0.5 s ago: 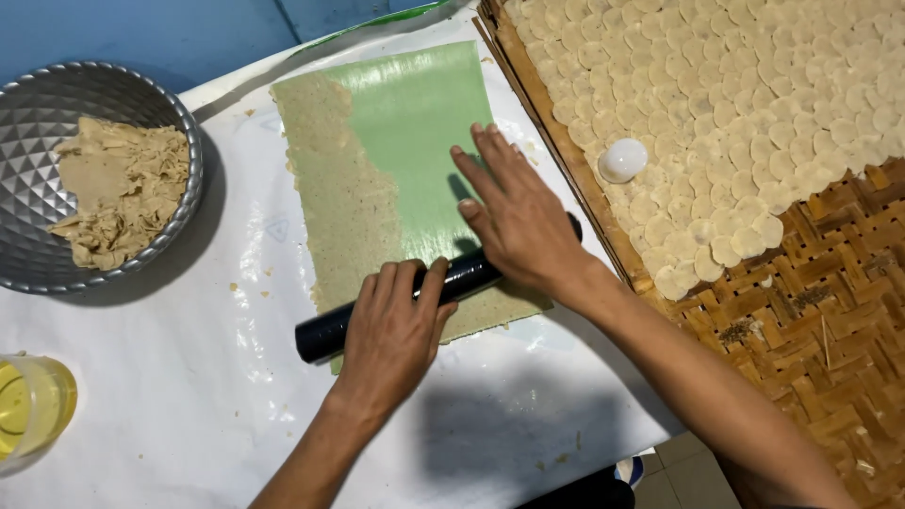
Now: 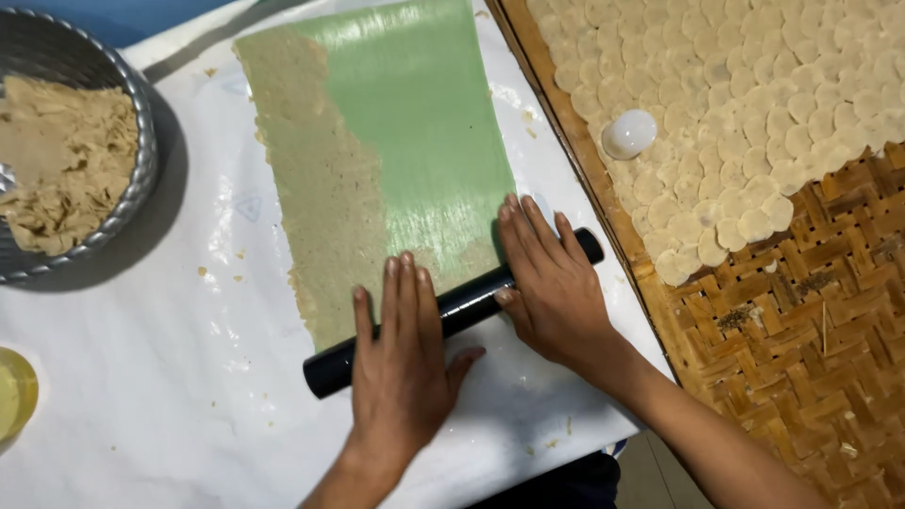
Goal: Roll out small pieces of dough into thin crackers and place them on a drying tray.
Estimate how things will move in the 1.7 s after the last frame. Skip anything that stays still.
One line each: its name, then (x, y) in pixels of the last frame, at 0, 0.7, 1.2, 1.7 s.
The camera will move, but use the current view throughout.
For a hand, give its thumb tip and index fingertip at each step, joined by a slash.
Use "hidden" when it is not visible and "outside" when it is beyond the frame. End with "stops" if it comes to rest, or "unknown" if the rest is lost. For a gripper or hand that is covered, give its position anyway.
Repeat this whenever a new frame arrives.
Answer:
black rolling pin: (454, 311) (487, 391) (490, 397) (479, 405)
left hand: (483, 348)/(422, 272) (478, 418)/(455, 379) (471, 418)/(462, 385) (472, 418)/(465, 388)
right hand: (490, 285)/(502, 211) (617, 372)/(615, 332) (560, 400)/(547, 371) (592, 310)/(548, 270)

